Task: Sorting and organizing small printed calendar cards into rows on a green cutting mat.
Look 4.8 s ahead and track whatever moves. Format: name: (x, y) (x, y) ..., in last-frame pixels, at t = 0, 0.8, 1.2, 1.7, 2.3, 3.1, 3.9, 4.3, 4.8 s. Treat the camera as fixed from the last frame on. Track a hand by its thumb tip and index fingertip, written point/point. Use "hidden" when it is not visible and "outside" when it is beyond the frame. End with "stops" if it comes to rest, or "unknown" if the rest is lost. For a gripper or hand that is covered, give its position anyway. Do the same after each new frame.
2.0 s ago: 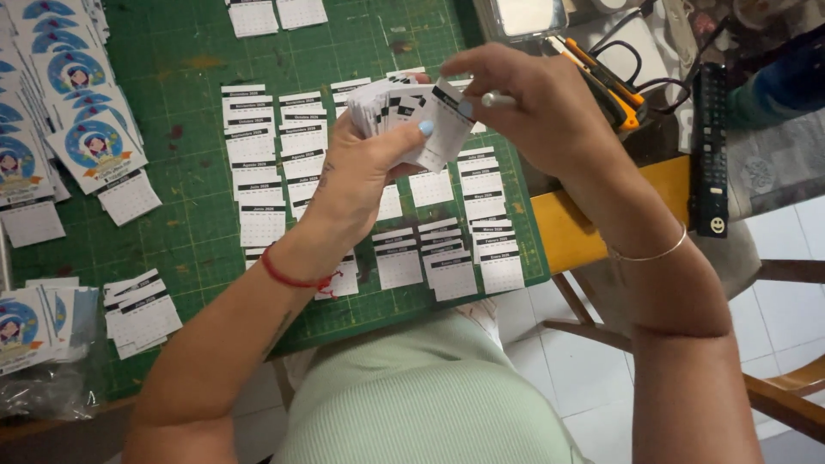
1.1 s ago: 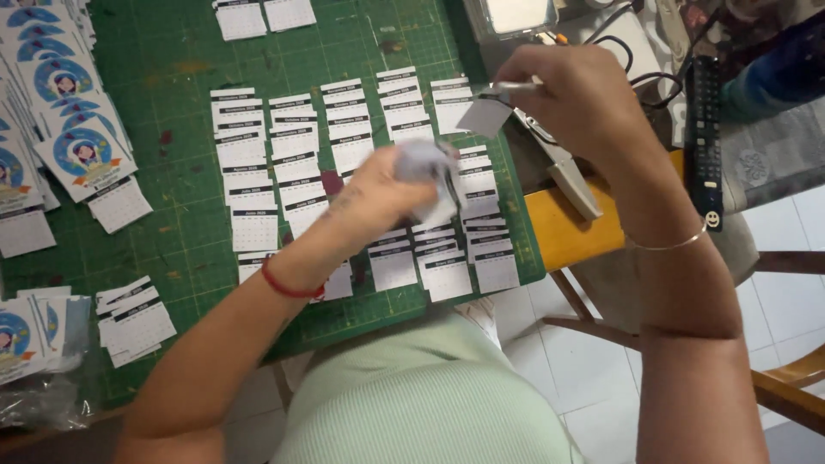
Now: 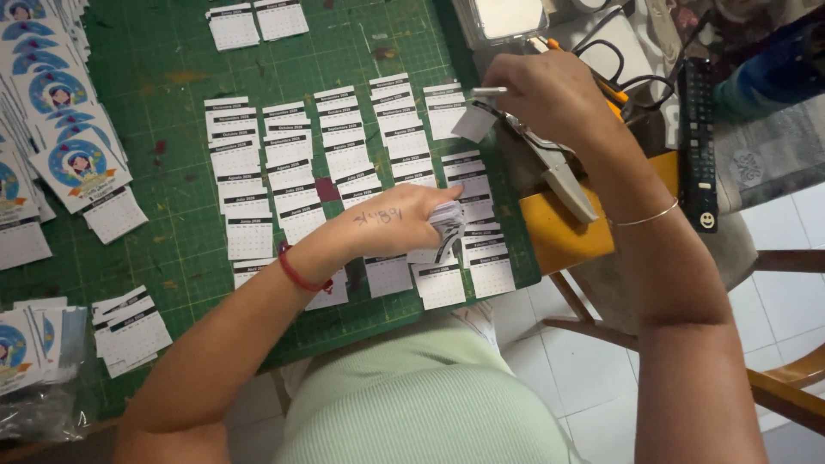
stack of calendar cards: (446, 223) (448, 222) (449, 220) (305, 216) (223, 299) outside (32, 386) (154, 227) (203, 178)
thin white stick: (489, 92) (466, 112) (453, 121) (451, 181) (315, 283) (228, 306) (123, 359) (256, 173) (320, 117)
small calendar card: (474, 122) (463, 137) (455, 135) (445, 137) (429, 141) (429, 141) (429, 141) (429, 141) hidden
small calendar card: hidden hidden hidden (354, 236) (269, 292) (184, 337) (142, 341) (125, 342) (125, 342)
small calendar card: hidden hidden hidden hidden hidden hidden (82, 361) (216, 215) (265, 156)
left hand: (439, 238)/(463, 191) (437, 239)/(448, 231) (440, 237)/(441, 233) (341, 229)/(347, 188) (253, 307)/(239, 271) (9, 419)/outside (82, 377)/(48, 339) (206, 232)/(178, 186) (250, 183)/(236, 149)
right hand: (498, 94)/(493, 87) (475, 117)/(474, 109) (465, 116)/(459, 108) (412, 172)/(411, 165) (288, 292)/(287, 266) (217, 321)/(207, 303) (85, 354)/(74, 329) (239, 193)/(232, 202) (286, 131)/(289, 134)

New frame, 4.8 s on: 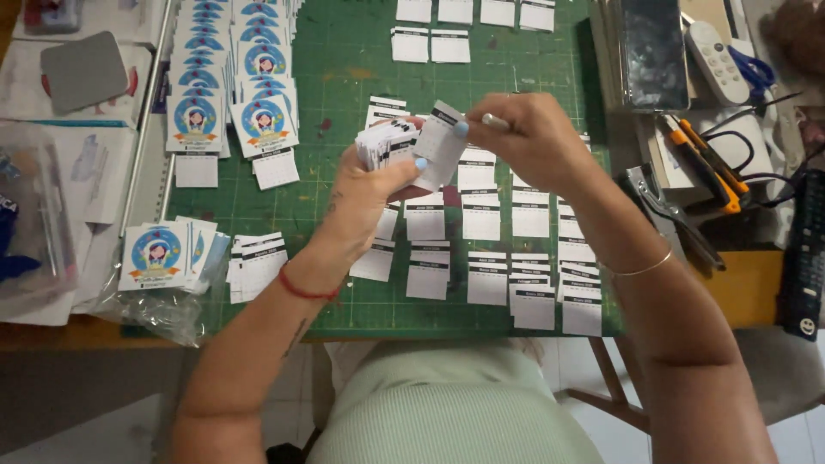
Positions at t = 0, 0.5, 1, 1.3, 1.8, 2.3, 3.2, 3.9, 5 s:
stack of calendar cards: (388, 146) (399, 163) (408, 153) (409, 156) (409, 156) (407, 156) (402, 111) (429, 101) (468, 158)
thin white stick: (495, 122) (500, 50) (459, 61) (448, 67) (426, 79) (420, 104) (487, 68) (530, 54) (471, 82)
small calendar card: (440, 142) (468, 87) (445, 93) (438, 101) (430, 103) (430, 109) hidden hidden (437, 106)
small calendar card: hidden hidden hidden hidden hidden hidden (440, 133) (497, 58) (477, 104)
left hand: (425, 160)/(421, 130) (405, 189)/(420, 177) (406, 181)/(436, 167) (410, 180)/(426, 168) (408, 180)/(430, 168) (405, 181)/(430, 168) (429, 134)/(425, 116) (450, 134)/(450, 104) (464, 180)/(476, 174)
right hand: (464, 127)/(460, 130) (492, 73)/(483, 71) (465, 80)/(463, 79) (456, 84)/(455, 91) (445, 78)/(439, 86) (436, 102)/(421, 88) (461, 79)/(457, 96) (521, 56)/(511, 55) (485, 88)/(485, 100)

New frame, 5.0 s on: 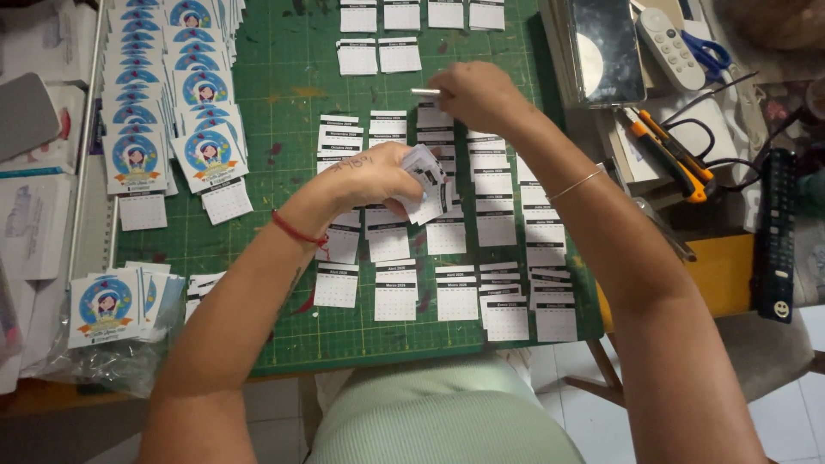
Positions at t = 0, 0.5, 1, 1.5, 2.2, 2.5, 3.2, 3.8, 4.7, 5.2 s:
stack of calendar cards: (424, 174) (423, 170) (410, 117) (427, 112) (470, 168) (477, 173) (472, 172) (449, 122) (510, 179) (513, 190)
thin white stick: (425, 92) (427, 97) (490, 78) (492, 94) (509, 67) (484, 78) (468, 101) (536, 67) (542, 80) (511, 89)
small calendar card: hidden hidden (450, 131) (465, 132) (510, 90) (495, 98) (483, 112) stops
small calendar card: hidden hidden hidden hidden hidden hidden hidden (478, 147) (544, 97) (528, 112)
left hand: (421, 198)/(434, 190) (417, 199)/(432, 184) (441, 135)/(434, 111) (461, 134)/(459, 103) (470, 189)/(491, 169) (470, 198)/(488, 191) (468, 198)/(483, 189) (477, 147)/(485, 119) (508, 208)/(529, 193) (511, 220)/(528, 203)
right hand: (440, 96)/(442, 108) (438, 95)/(430, 90) (465, 109)/(466, 110) (480, 118)/(480, 102) (530, 68)/(528, 72) (513, 76)/(511, 82) (490, 85)/(478, 95) (511, 78)/(509, 94) (559, 68)/(555, 73) (530, 86)/(540, 91)

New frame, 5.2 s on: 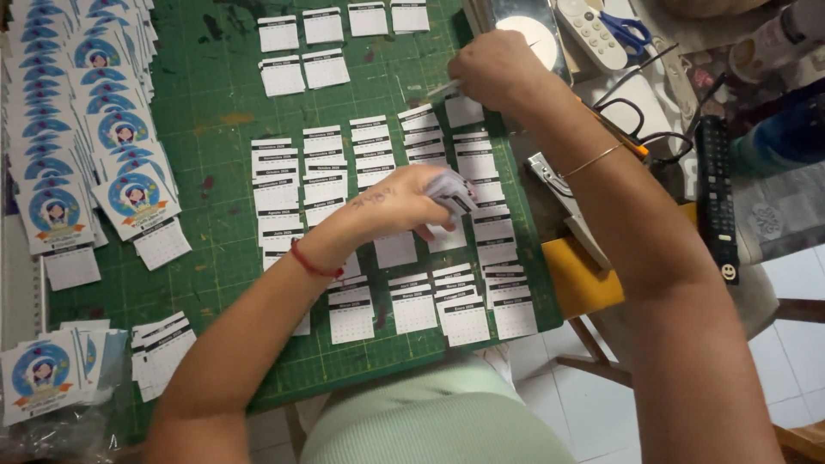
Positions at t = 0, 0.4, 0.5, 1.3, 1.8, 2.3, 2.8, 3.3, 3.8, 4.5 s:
stack of calendar cards: (450, 193) (449, 194) (444, 182) (383, 179) (353, 263) (347, 323) (325, 370) (259, 374) (236, 380) (252, 377)
thin white stick: (443, 89) (445, 99) (444, 102) (448, 145) (439, 256) (461, 343) (650, 352) (579, 344) (435, 351) (431, 346)
small calendar card: hidden hidden hidden (402, 184) (391, 270) (394, 325) (565, 318) (511, 320) (409, 339) (396, 339)
small calendar card: hidden hidden hidden hidden hidden hidden (347, 381) (281, 380) (263, 382) (286, 378)
left hand: (451, 224)/(467, 204) (454, 222)/(468, 202) (456, 213)/(471, 188) (424, 192)/(419, 166) (389, 274)/(395, 244) (380, 335)/(383, 296) (357, 381)/(368, 344) (282, 376)/(286, 335) (256, 383)/(268, 337) (278, 381)/(284, 345)
right hand: (462, 84)/(472, 87) (461, 89)/(471, 93) (456, 92)/(469, 92) (420, 159)/(422, 151) (406, 242)/(397, 239) (423, 297)/(401, 310) (608, 317)/(579, 303) (547, 311)/(525, 307) (423, 322)/(413, 320) (404, 316)/(407, 303)

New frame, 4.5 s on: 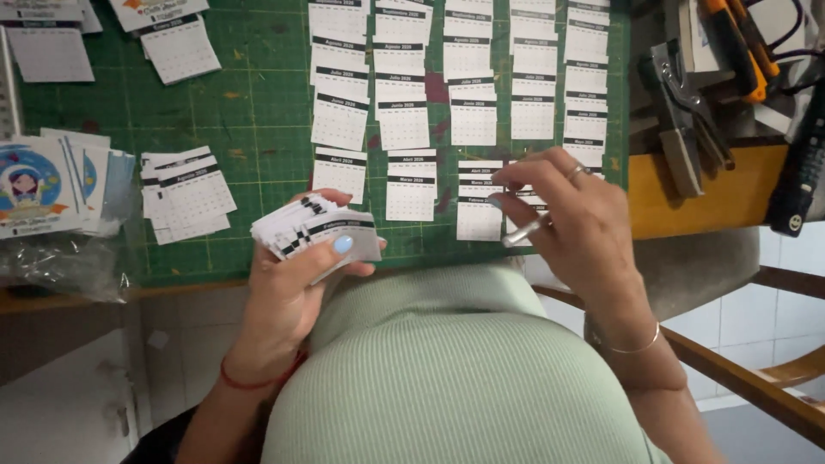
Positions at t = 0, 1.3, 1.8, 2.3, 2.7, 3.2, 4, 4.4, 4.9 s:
stack of calendar cards: (307, 232) (323, 223) (225, 222) (247, 222) (271, 224) (265, 222) (166, 221) (168, 223) (174, 222)
thin white stick: (522, 233) (457, 247) (438, 227) (431, 221) (385, 233) (406, 218) (353, 206) (351, 201) (353, 198)
small calendar card: (342, 242) (404, 221) stops
small calendar card: hidden hidden (300, 213) (322, 216) (338, 224) (357, 214) (340, 208) stops
left hand: (340, 242)/(343, 204) (369, 236)/(366, 198) (281, 222)/(262, 187) (301, 225)/(290, 190) (327, 232)/(308, 186) (317, 231)/(297, 183) (227, 217)/(196, 169) (224, 217)/(199, 170) (233, 221)/(206, 173)
right hand: (495, 194)/(503, 180) (429, 209)/(414, 197) (434, 207)/(448, 218) (416, 188)/(430, 174) (356, 210)/(355, 207) (381, 190)/(358, 186) (357, 189)/(358, 185) (367, 193)/(369, 183) (358, 184)/(369, 171)

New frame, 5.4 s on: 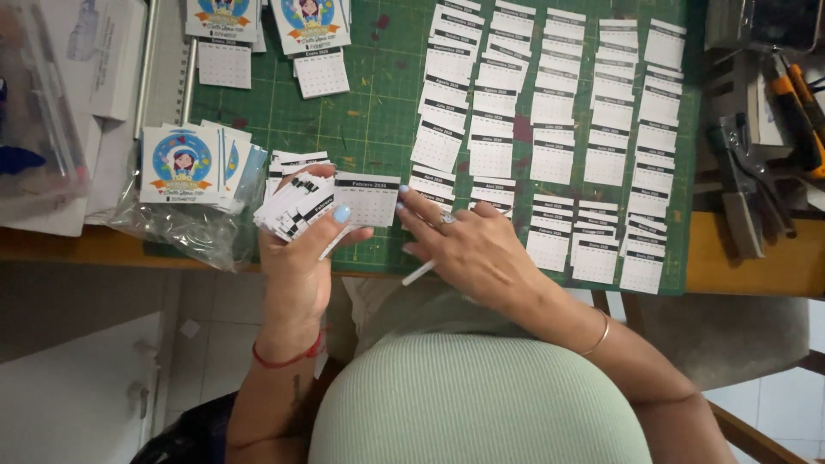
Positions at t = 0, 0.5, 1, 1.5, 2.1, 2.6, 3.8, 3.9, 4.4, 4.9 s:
stack of calendar cards: (297, 208) (299, 207) (340, 210) (340, 211) (339, 210) (343, 216) (212, 202) (235, 198) (225, 200) (226, 199)
thin white stick: (419, 272) (446, 209) (447, 209) (470, 200) (489, 195) (458, 227) (324, 151) (313, 158) (345, 138) (350, 140)
small calendar card: (366, 201) (368, 200) (403, 209) (426, 209) (434, 216) (401, 227) (289, 210) stops
small calendar card: hidden hidden hidden hidden hidden hidden (256, 192) (272, 187) (305, 179) (310, 180)
left hand: (343, 213)/(326, 172) (344, 210)/(327, 171) (386, 224)/(368, 180) (381, 223)/(366, 177) (374, 228)/(367, 175) (386, 231)/(371, 179) (256, 207)/(220, 155) (280, 208)/(245, 156) (274, 199)/(242, 151) (271, 194)/(241, 151)
right hand: (409, 242)/(403, 212) (456, 189)/(444, 155) (418, 204)/(422, 187) (441, 194)/(418, 174) (455, 196)/(444, 192) (422, 219)/(412, 203) (293, 166)/(280, 140) (283, 180)/(279, 153) (320, 155)/(274, 134) (324, 153)/(281, 131)

